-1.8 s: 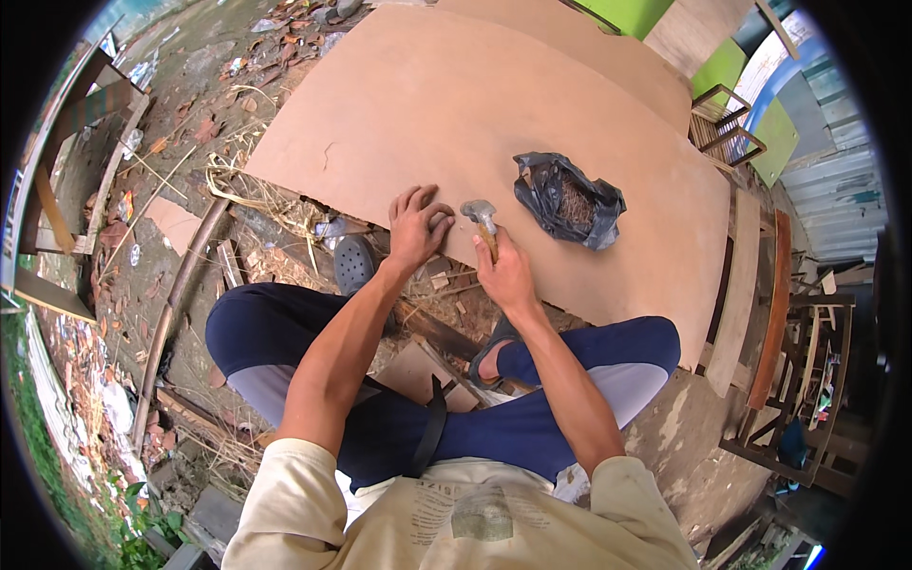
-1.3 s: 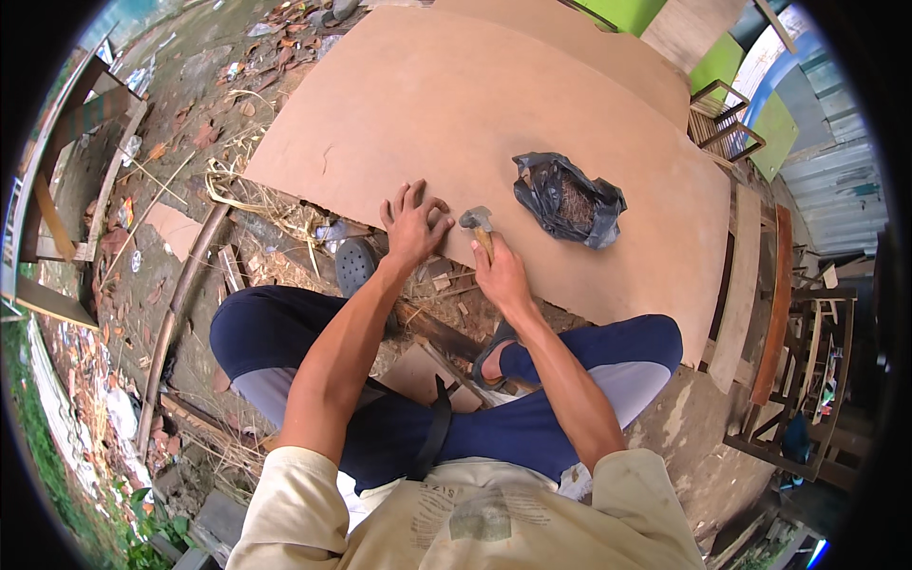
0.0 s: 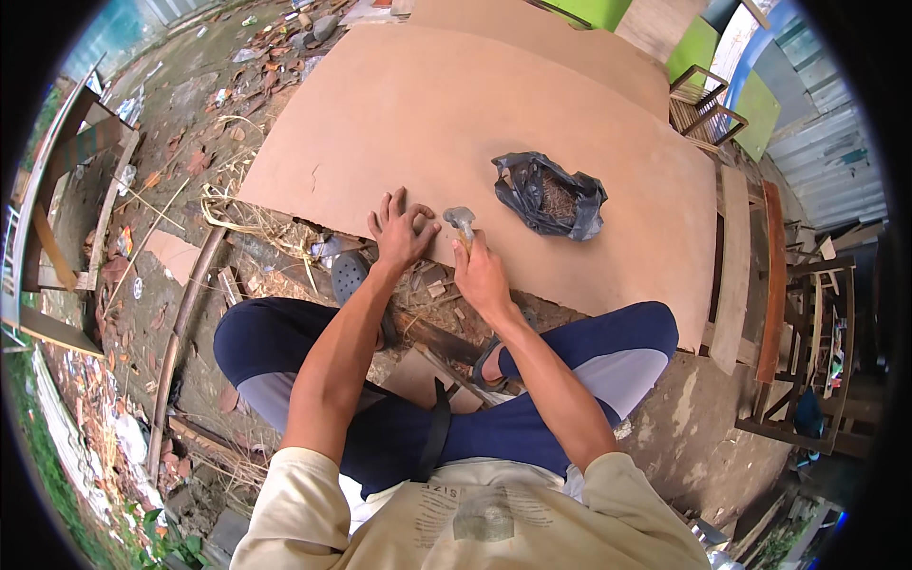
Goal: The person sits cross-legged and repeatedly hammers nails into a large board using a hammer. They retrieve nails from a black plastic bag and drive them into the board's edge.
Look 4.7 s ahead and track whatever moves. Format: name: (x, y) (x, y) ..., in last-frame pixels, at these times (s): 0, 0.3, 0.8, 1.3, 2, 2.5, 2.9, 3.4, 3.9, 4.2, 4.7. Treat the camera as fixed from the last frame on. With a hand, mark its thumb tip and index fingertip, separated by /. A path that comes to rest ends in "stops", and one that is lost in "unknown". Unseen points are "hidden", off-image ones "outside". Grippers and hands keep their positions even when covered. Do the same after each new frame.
claw hammer with wooden handle: (466, 235) (472, 229) (464, 229) (490, 235) (539, 230) (623, 233) stops
left hand: (438, 228)/(428, 217) (439, 225)/(430, 214) (439, 224)/(430, 213) (441, 238)/(433, 216) (432, 266)/(435, 232) (528, 203)/(525, 195) (544, 201)/(545, 194) (537, 188)/(537, 187) (534, 192)/(534, 190) (534, 196)/(535, 193) (538, 189)/(534, 186)
right hand: (456, 244)/(469, 243) (464, 239)/(477, 238) (459, 237)/(472, 237) (487, 243)/(501, 247) (534, 235)/(542, 247) (615, 218)/(607, 240) (617, 217)/(616, 238) (621, 222)/(619, 243) (619, 219)/(617, 236) stops

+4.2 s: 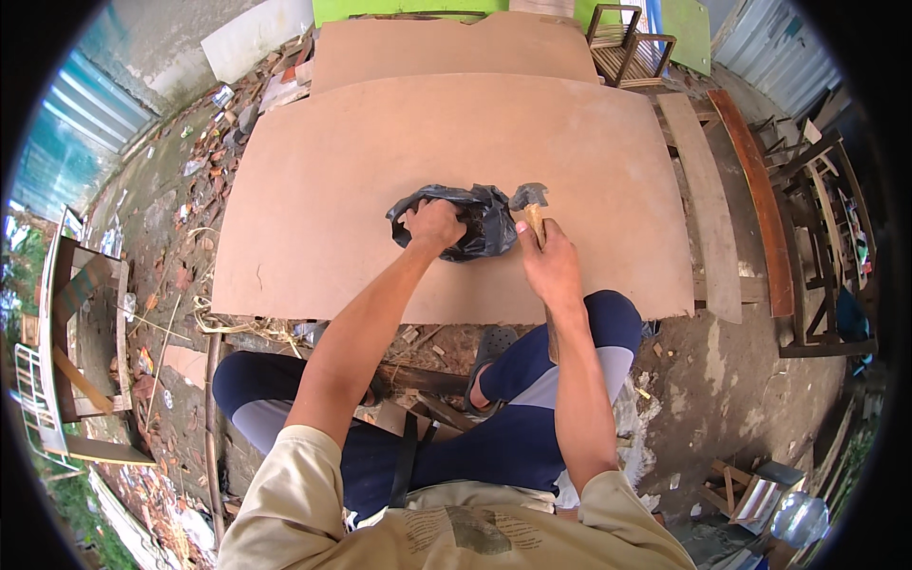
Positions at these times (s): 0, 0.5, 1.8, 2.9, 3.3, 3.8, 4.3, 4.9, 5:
claw hammer with wooden handle: (537, 225) (536, 226) (530, 226) (445, 264) (404, 271) (408, 273) (407, 274) (370, 280) (361, 281)
small metal nail: hidden hidden hidden (330, 244) (328, 283) (334, 285) hidden hidden hidden
left hand: (456, 224)/(459, 219) (458, 215)/(455, 213) (457, 206)/(457, 205) (330, 244)/(331, 238) (326, 285)/(327, 279) (331, 287)/(330, 285) (328, 301)/(335, 299) (337, 304)/(340, 301) (338, 304)/(341, 300)
right hand: (521, 223)/(534, 238) (520, 222)/(533, 239) (516, 222)/(530, 239) (425, 264)/(442, 271) (390, 275)/(406, 280) (393, 277)/(406, 285) (391, 279)/(406, 285) (362, 296)/(366, 285) (353, 298)/(355, 287)

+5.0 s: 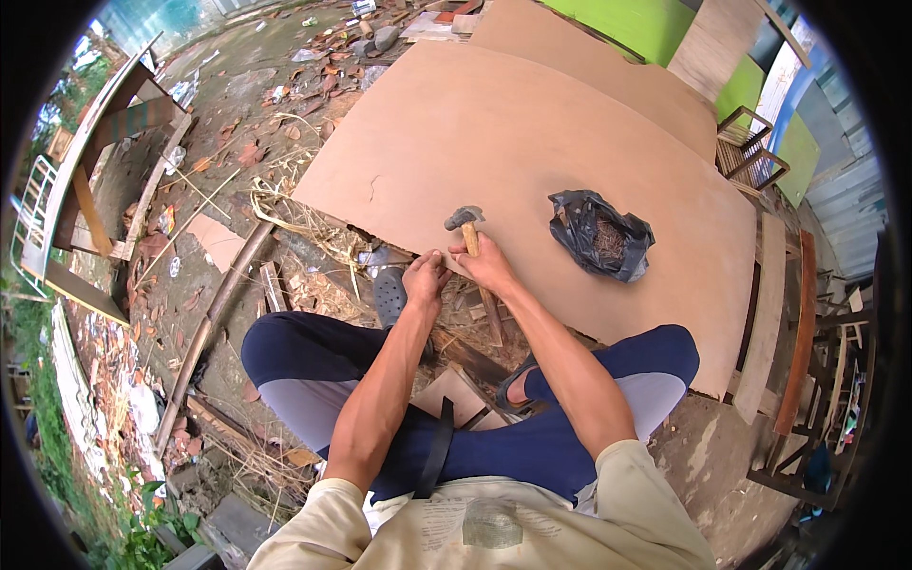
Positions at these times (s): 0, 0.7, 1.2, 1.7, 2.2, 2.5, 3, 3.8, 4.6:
claw hammer with wooden handle: (472, 242) (492, 246) (462, 250) (472, 251) (478, 256) (473, 259) (481, 258) (505, 262) (615, 369)
left hand: (437, 253)/(436, 251) (438, 253)/(438, 253) (420, 251)/(427, 250) (399, 245)/(406, 247) (375, 226)/(379, 228) (356, 217)/(359, 218) (385, 201)/(383, 201) (373, 225)/(373, 225) (591, 305)/(587, 304)
right hand: (458, 254)/(462, 245) (476, 261)/(488, 249) (465, 275)/(476, 252) (466, 268)/(481, 252) (470, 272)/(491, 262) (467, 274)/(488, 264) (471, 271)/(492, 262) (487, 267)/(501, 260) (659, 363)/(644, 360)

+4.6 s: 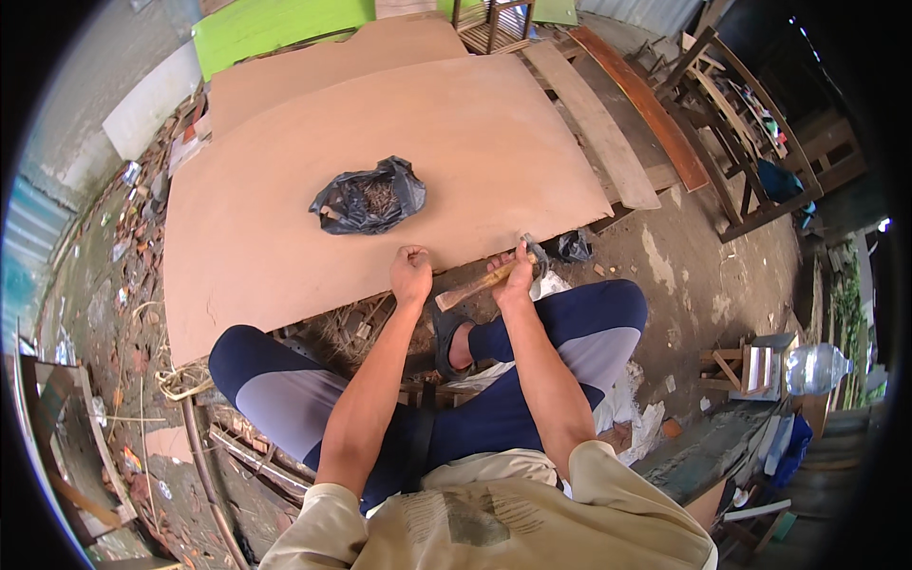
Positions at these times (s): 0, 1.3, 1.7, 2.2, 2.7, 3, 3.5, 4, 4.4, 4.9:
claw hammer with wooden handle: (493, 276) (444, 291) (369, 294) (298, 310) (300, 304) (288, 317) (292, 333) (293, 320) (297, 305) (306, 287)
left hand: (422, 251)/(421, 252) (303, 286)/(300, 289) (275, 321)/(278, 319) (261, 342)/(264, 339) (233, 337)/(237, 334) (236, 339)/(239, 338) (242, 341)/(245, 341) (242, 341)/(246, 339) (251, 341)/(253, 340) (271, 321)/(277, 319)
right hand: (524, 240)/(511, 249) (451, 249)/(451, 253) (347, 277)/(354, 286) (293, 323)/(298, 312) (292, 320)/(296, 308) (291, 322)/(280, 298) (309, 334)/(288, 311) (296, 329)/(285, 306) (285, 313)/(290, 303) (287, 294)/(295, 294)

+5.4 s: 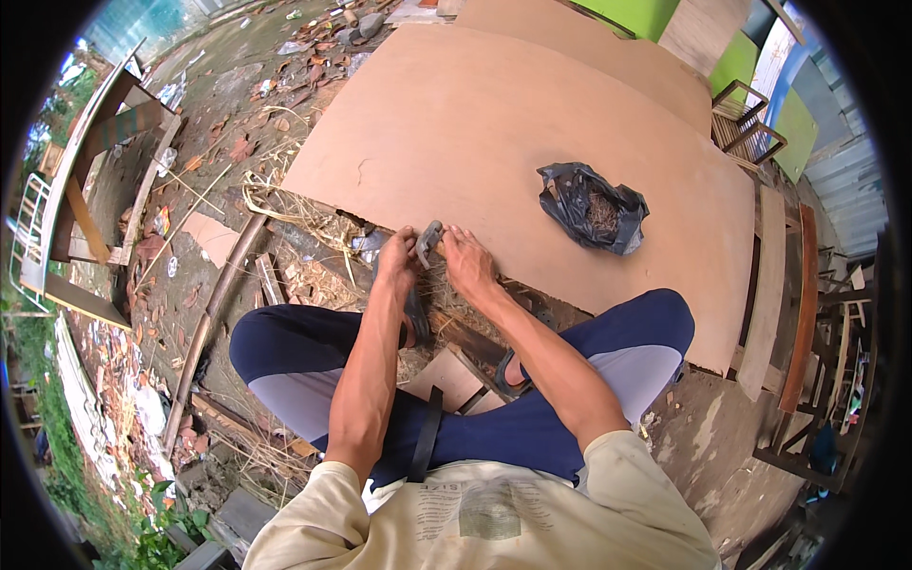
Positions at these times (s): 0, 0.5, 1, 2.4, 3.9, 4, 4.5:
claw hammer with wooden handle: (435, 245) (450, 235) (464, 228) (444, 222) (444, 214) (446, 211) (463, 205)
left hand: (409, 227)/(414, 230) (419, 219)/(418, 215) (426, 221)/(422, 217) (434, 230)/(431, 222) (434, 225)/(432, 219) (434, 226)/(431, 220) (419, 207)/(397, 191)
right hand: (454, 253)/(449, 229) (459, 249)/(460, 232) (462, 240)/(463, 227) (435, 226)/(445, 219) (438, 226)/(448, 219) (436, 224)/(446, 218) (454, 214)/(464, 199)

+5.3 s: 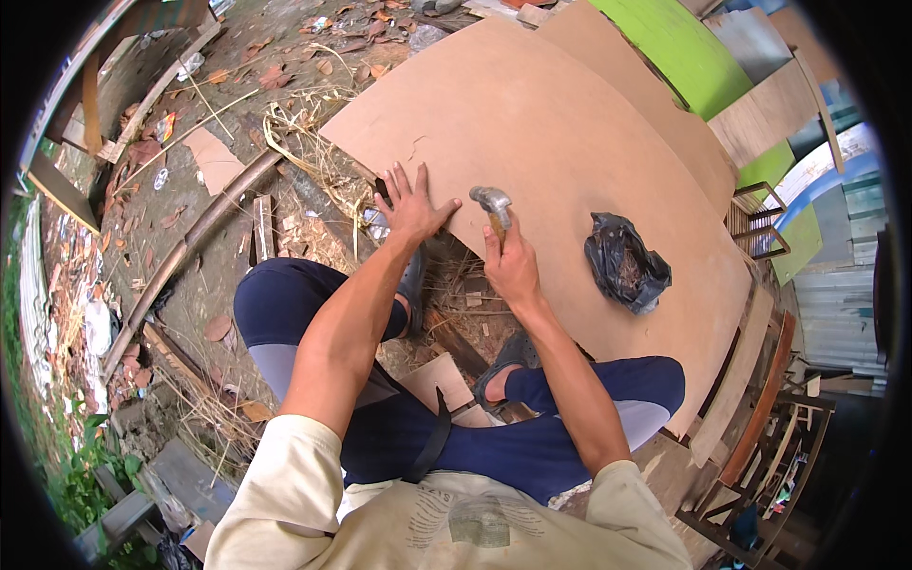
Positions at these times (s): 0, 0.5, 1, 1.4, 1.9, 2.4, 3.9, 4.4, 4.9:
claw hammer with wooden handle: (497, 219) (492, 227) (501, 225) (492, 235) (505, 233) (484, 226) (586, 258) (612, 261) (607, 262)
right hand: (490, 229)/(502, 207) (485, 234)/(496, 225) (485, 234)/(498, 227) (480, 241)/(490, 238) (500, 242)/(511, 240) (478, 235)/(491, 235) (580, 267)/(580, 278) (607, 267)/(603, 281) (603, 270)/(600, 282)

